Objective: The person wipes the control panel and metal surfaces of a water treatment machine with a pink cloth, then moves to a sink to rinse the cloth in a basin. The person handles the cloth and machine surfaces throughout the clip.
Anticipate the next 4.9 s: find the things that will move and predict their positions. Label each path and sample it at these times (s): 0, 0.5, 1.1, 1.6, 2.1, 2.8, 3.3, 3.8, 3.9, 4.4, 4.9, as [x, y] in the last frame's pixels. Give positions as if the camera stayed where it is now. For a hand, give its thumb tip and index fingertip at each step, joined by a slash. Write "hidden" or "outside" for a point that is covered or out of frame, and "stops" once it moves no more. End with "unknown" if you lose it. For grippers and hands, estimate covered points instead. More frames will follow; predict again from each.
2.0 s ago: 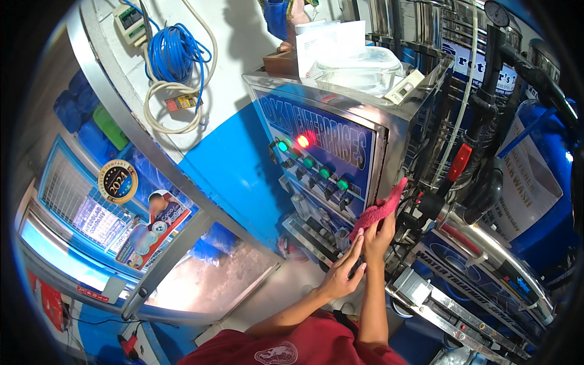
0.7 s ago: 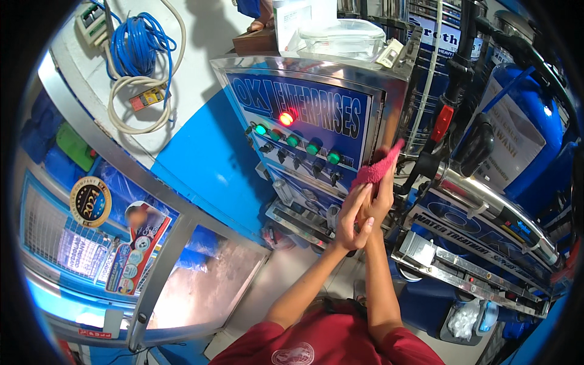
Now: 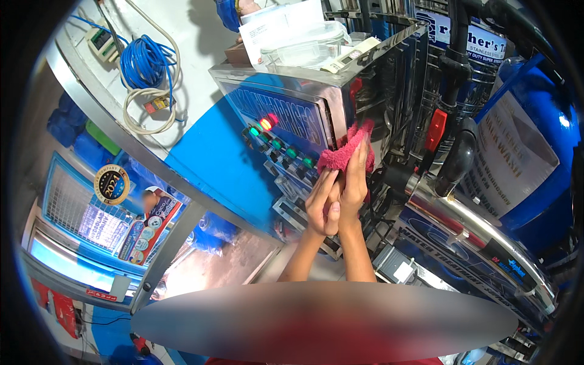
pink cloth: [345, 153] [340, 92] [348, 78] [336, 97] [342, 124] [390, 127] [345, 191] [341, 167] [326, 170] [327, 245] [336, 272]
left hand: [336, 204]/[330, 173] [342, 160]/[320, 108] [366, 117]/[354, 62] [351, 166]/[303, 137] [339, 149]/[309, 106] [374, 194]/[367, 133] [315, 223]/[321, 206] [294, 222]/[317, 204] [268, 216]/[302, 196] [304, 249]/[321, 247] [332, 266]/[340, 267]
right hand: [336, 168]/[356, 142] [322, 106]/[366, 67] [344, 76]/[384, 62] [342, 82]/[381, 54] [370, 48]/[395, 49] [396, 49]/[389, 42] [348, 185]/[364, 163] [368, 145]/[386, 114] [369, 141]/[379, 117] [330, 255]/[339, 224] [349, 271]/[359, 254]

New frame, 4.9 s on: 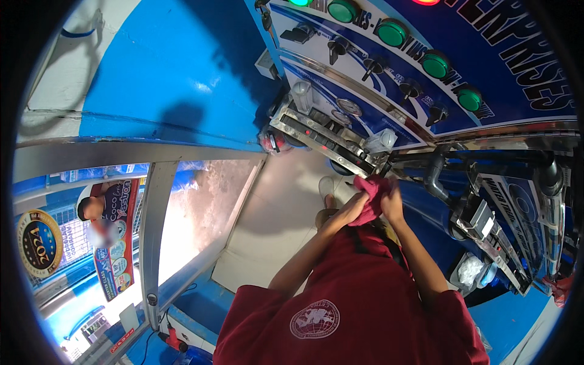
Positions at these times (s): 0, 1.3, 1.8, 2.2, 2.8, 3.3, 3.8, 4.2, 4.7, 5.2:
pink cloth: [370, 198] [362, 197] [411, 193] [400, 207] [408, 252] [541, 272] [560, 195] [561, 196] [561, 186] hidden
left hand: [371, 196]/[374, 192] [362, 192]/[361, 196] [427, 197]/[430, 180] [418, 189]/[415, 178] [426, 274]/[434, 228] [509, 296]/[548, 273] [543, 215]/[553, 186] [540, 208]/[548, 171] [539, 207]/[550, 166] unknown
right hand: [382, 194]/[389, 172] [366, 199]/[367, 183] [394, 218]/[384, 205] [393, 215]/[383, 214] [400, 265]/[390, 236] [525, 277]/[533, 251] unknown

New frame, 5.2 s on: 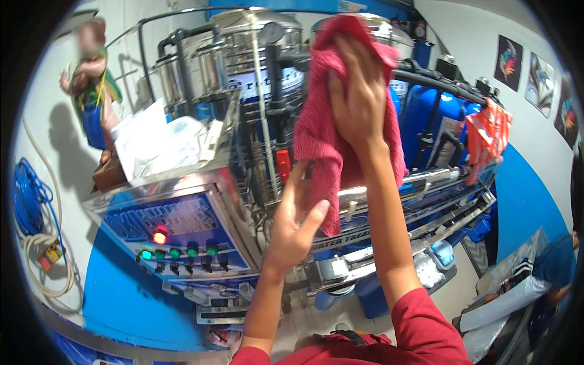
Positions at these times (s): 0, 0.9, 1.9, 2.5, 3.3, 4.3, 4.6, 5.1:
pink cloth: [339, 123] [425, 118] [447, 121] [481, 152] [368, 233] [384, 195] [388, 200] [380, 199]
left hand: [324, 204]/[303, 161] [428, 173]/[421, 138] [447, 157]/[443, 138] [462, 180]/[460, 154] [362, 208]/[373, 190] [369, 202]/[367, 176] [348, 203]/[351, 177] [369, 197]/[370, 178]
right hand: [329, 73]/[339, 40] [420, 84]/[426, 76] [432, 74]/[434, 74] [483, 120]/[487, 119] [368, 241]/[381, 212] [387, 188]/[386, 174] [354, 197]/[357, 178] [386, 188]/[389, 173]

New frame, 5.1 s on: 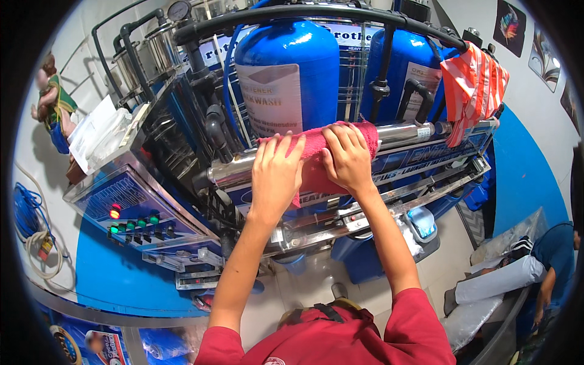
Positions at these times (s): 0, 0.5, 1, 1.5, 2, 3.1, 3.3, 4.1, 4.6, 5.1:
pink cloth: [317, 160] [377, 140] [383, 136] [391, 175] [398, 227] [320, 225] [327, 221] [354, 217] [412, 200] [385, 211]
left hand: [302, 158]/[301, 136] [387, 135]/[387, 121] [392, 154]/[396, 128] [410, 207]/[426, 184] [391, 242]/[383, 229] [325, 235]/[331, 227] [334, 230]/[341, 225] [329, 239]/[335, 236] [323, 231]/[330, 230] [322, 229]/[328, 229]
right hand: [324, 148]/[327, 129] [394, 123]/[389, 120] [395, 150]/[401, 129] [405, 177]/[398, 168] [401, 225]/[401, 219] [307, 244]/[304, 228] [317, 234]/[316, 225] [337, 222]/[336, 212] [411, 186]/[416, 177] [379, 206]/[382, 196]

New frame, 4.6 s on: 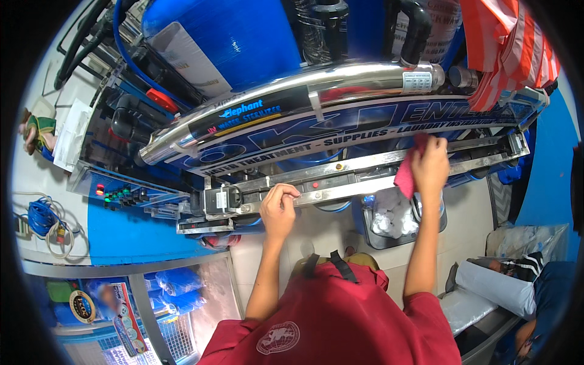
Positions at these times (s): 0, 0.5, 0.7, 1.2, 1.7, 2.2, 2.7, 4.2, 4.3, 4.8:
pink cloth: [412, 170] [369, 178] [429, 166] [332, 180] [281, 208] [386, 192] [383, 196] [451, 179] [402, 180] [365, 171]
left hand: [284, 194]/[293, 194] [283, 191]/[291, 193] [285, 191]/[292, 192] [274, 202]/[281, 204] [293, 235]/[298, 220] [272, 240]/[285, 233] [293, 242]/[308, 237] [399, 230]/[400, 212] [393, 227]/[391, 204] [369, 208]/[352, 175]
right hand: [414, 150]/[423, 140] [362, 170]/[366, 159] [432, 150]/[441, 142] [330, 188]/[326, 168] [281, 223]/[269, 215] [395, 198]/[394, 183] [401, 190]/[397, 180] [442, 177]/[444, 162] [401, 184]/[400, 171] [386, 164]/[385, 150]

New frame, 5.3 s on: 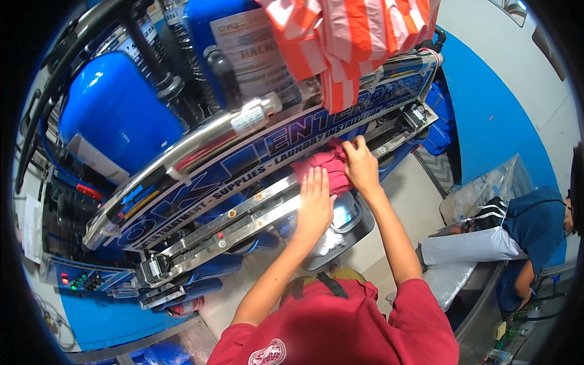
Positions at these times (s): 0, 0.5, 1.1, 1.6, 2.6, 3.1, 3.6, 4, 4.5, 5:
pink cloth: [328, 168] [381, 144] [392, 144] [385, 186] [329, 132] [240, 91] outside [214, 3] [165, 22] [142, 61]
left hand: [335, 196]/[324, 171] [375, 162]/[372, 141] [385, 155]/[384, 137] [369, 189]/[375, 180] [246, 233]/[241, 201] [213, 244]/[211, 214] [219, 237]/[220, 206] [235, 238]/[235, 208] [148, 185]/[131, 147] [114, 34]/[102, 8]
right hand: [349, 158]/[346, 146] [392, 138]/[397, 126] [403, 141]/[409, 133] [406, 171]/[391, 169] [315, 139]/[313, 118] [231, 69]/[233, 49] outside outside [102, 3]/outside [121, 33]/[110, 16]

